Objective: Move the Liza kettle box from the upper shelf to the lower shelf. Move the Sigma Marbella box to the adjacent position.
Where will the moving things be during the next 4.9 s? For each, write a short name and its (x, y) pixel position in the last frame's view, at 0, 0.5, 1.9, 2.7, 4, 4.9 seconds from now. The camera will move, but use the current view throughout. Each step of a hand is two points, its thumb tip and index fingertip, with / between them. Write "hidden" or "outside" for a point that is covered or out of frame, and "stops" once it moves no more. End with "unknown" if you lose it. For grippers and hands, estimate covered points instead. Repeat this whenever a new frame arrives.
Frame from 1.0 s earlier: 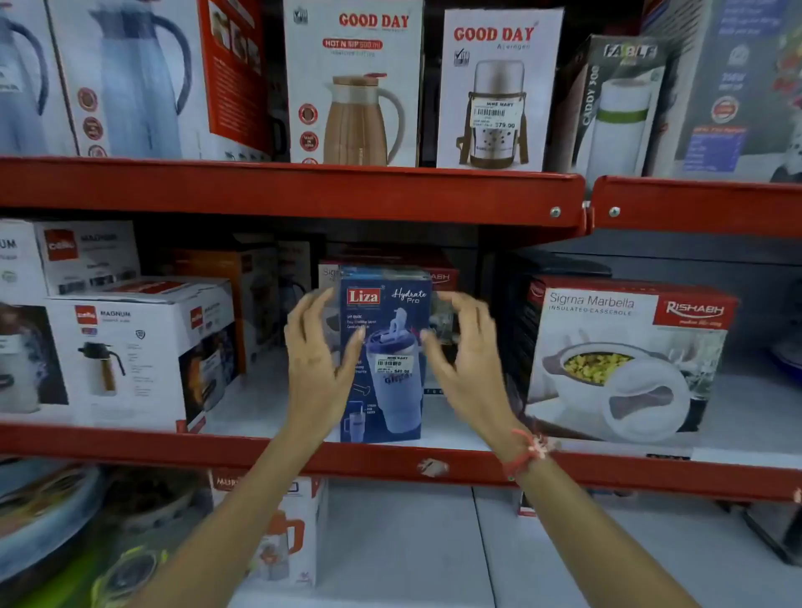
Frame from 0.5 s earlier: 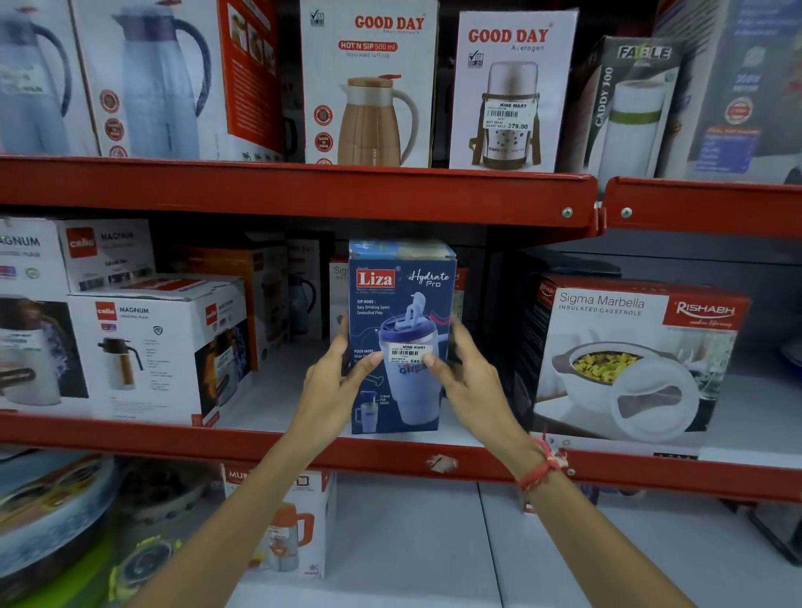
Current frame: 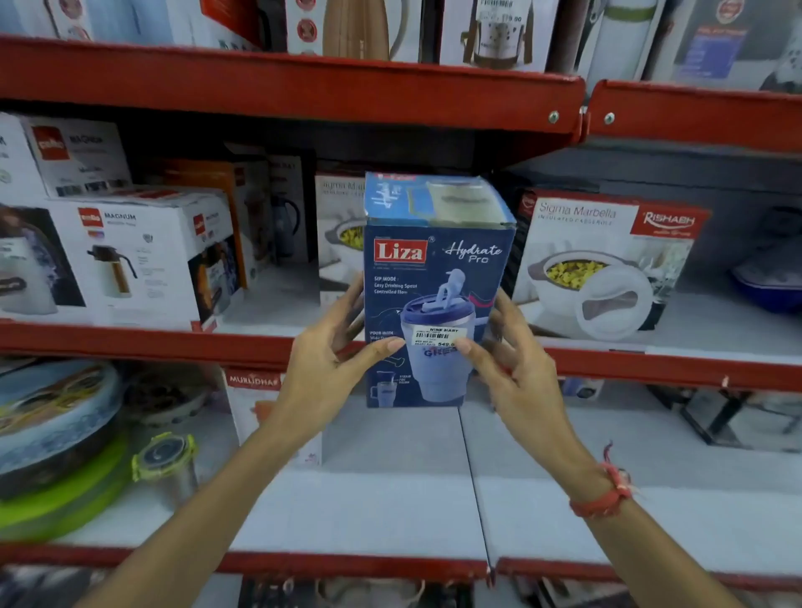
blue Liza Hydrate Pro box: (432, 298) (441, 433) (451, 453) stops
white and red Sigma Marbella casserole box: (604, 270) (604, 270) (604, 270) (522, 249) (375, 256) (373, 257)
left hand: (395, 341)/(368, 273) (419, 473)/(413, 430) (550, 276)/(497, 255) (435, 290)/(423, 250) (310, 277)/(302, 254) (384, 410)/(370, 382)
right hand: (460, 340)/(482, 281) (473, 465)/(486, 413) (649, 273)/(713, 270) (581, 294)/(617, 243) (429, 299)/(450, 263) (467, 419)/(491, 388)

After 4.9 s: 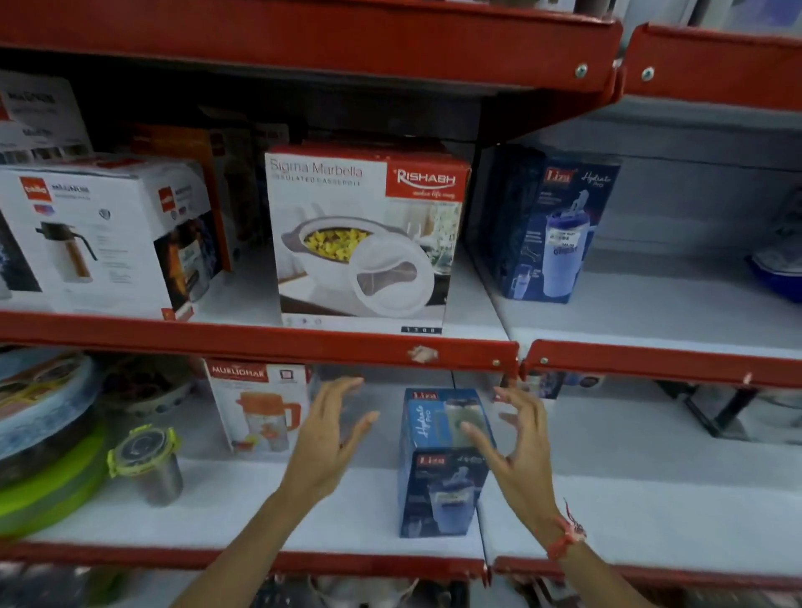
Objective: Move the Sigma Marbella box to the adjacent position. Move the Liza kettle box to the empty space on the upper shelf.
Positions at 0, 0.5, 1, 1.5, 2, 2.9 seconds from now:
blue Liza Hydrate Pro box: (444, 466) (443, 475) (454, 471) (470, 467) (621, 277) (596, 257)
left hand: (377, 413)/(362, 380) (424, 484)/(412, 438) (409, 457)/(412, 412) (423, 451)/(425, 400) (582, 246)/(573, 213) (567, 255)/(552, 219)
right hand: (468, 424)/(494, 388) (473, 501)/(473, 455) (499, 479)/(493, 420) (520, 471)/(515, 407) (682, 263)/(682, 204) (626, 261)/(652, 220)

